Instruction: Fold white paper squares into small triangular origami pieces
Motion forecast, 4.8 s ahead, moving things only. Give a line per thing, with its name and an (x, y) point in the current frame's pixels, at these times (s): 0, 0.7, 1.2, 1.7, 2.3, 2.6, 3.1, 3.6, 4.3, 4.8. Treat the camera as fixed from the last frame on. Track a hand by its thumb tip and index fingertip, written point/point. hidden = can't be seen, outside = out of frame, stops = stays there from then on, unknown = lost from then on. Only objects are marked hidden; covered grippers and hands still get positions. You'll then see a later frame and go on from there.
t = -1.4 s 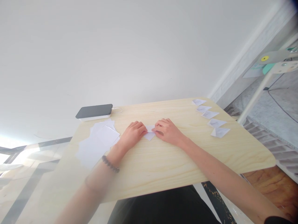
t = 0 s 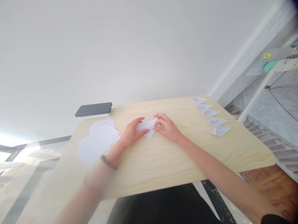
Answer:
left hand: (147, 130)/(145, 119) (148, 128)/(143, 120) (149, 129)/(146, 120) (146, 130)/(146, 121) (148, 131)/(148, 127) (148, 129)/(147, 130) (148, 130)/(148, 133) (147, 130)/(148, 130) (143, 132)/(146, 137) (145, 133)/(147, 138)
right hand: (155, 128)/(155, 128) (154, 128)/(154, 123) (153, 129)/(154, 127) (155, 127)/(156, 124) (156, 127)/(157, 124) (155, 129)/(156, 125) (155, 130)/(156, 127) (161, 131)/(153, 122) (156, 129)/(154, 132) (156, 129)/(153, 132)

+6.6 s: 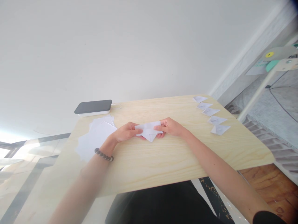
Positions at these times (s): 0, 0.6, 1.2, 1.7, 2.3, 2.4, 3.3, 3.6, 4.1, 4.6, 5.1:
partly folded white origami paper: (149, 131) (149, 129) (149, 129) (149, 128) (148, 125) (148, 125) (147, 126) (148, 126) (149, 123) (147, 124) (148, 122)
left hand: (144, 132)/(148, 134) (145, 129)/(146, 132) (144, 131)/(146, 135) (147, 129)/(147, 130) (145, 124)/(144, 124) (145, 125)/(144, 124) (145, 126)/(143, 125) (142, 125)/(143, 125) (142, 124)/(143, 124) (143, 122)/(143, 123) (141, 123)/(145, 122)
right hand: (155, 129)/(153, 131) (155, 128)/(152, 130) (155, 127)/(153, 130) (155, 130)/(154, 129) (155, 125)/(156, 124) (155, 125)/(157, 126) (155, 128)/(157, 128) (156, 124)/(156, 125) (158, 120)/(157, 123) (157, 123)/(157, 125) (159, 121)/(156, 121)

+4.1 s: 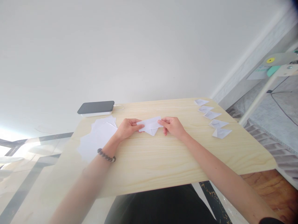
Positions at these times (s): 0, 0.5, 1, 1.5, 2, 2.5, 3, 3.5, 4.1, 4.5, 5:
left hand: (144, 126)/(145, 125) (145, 124)/(145, 124) (143, 125)/(147, 124) (142, 127)/(148, 126) (145, 128)/(148, 127) (145, 126)/(147, 126) (145, 125)/(146, 126) (145, 126)/(143, 126) (144, 125)/(147, 122) (140, 127)/(153, 128) (143, 127)/(150, 129)
right hand: (160, 122)/(159, 125) (159, 125)/(158, 127) (161, 123)/(158, 123) (158, 127)/(154, 127) (157, 126)/(155, 129) (158, 124)/(153, 123) (155, 128)/(153, 124) (157, 125)/(155, 124) stops

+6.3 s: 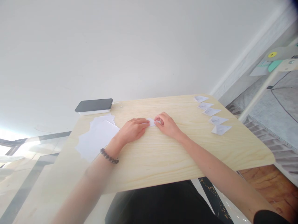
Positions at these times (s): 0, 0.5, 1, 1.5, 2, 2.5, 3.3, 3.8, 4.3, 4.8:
left hand: (144, 129)/(152, 126) (147, 129)/(151, 128) (147, 128)/(150, 128) (145, 126)/(144, 118) (145, 126)/(146, 123) (146, 125)/(145, 129) (143, 122)/(143, 126) (143, 122)/(142, 127) (143, 122)/(144, 120) (143, 122)/(143, 122)
right hand: (156, 123)/(155, 122) (158, 124)/(154, 116) (165, 122)/(158, 115) (155, 124)/(153, 120) (154, 127)/(153, 126) (155, 125)/(154, 125) (158, 119)/(155, 122) (158, 118)/(156, 122) (156, 121)/(154, 124) (157, 121)/(155, 123)

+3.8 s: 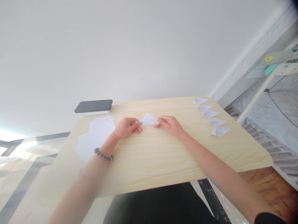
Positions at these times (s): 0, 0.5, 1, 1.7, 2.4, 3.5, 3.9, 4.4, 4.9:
left hand: (143, 123)/(142, 128) (143, 123)/(144, 122) (143, 123)/(143, 123) (145, 122)/(144, 119) (147, 125)/(148, 124) (146, 125)/(147, 126) (147, 125)/(148, 125) (143, 123)/(147, 119) (146, 126)/(146, 125)
right hand: (158, 120)/(155, 124) (156, 122)/(154, 126) (157, 122)/(155, 125) (159, 119)/(156, 116) (154, 125)/(151, 122) (152, 127)/(152, 127) (153, 126)/(154, 126) (155, 123)/(155, 119) (156, 125)/(152, 123)

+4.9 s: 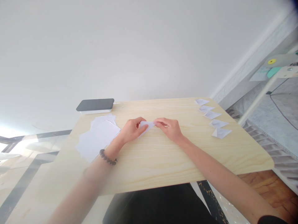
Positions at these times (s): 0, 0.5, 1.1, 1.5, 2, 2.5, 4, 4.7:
partly folded white origami paper: (147, 125) (141, 133) (143, 134) (143, 135) (143, 134) (144, 135) stops
left hand: (148, 126)/(147, 125) (148, 125)/(148, 129) (150, 127)/(148, 130) (151, 129)/(150, 132) (149, 127)/(149, 131) (150, 128)/(150, 132) stops
right hand: (157, 125)/(154, 123) (154, 130)/(150, 129) (156, 130)/(153, 125) (154, 132)/(155, 135) (158, 132)/(155, 135) stops

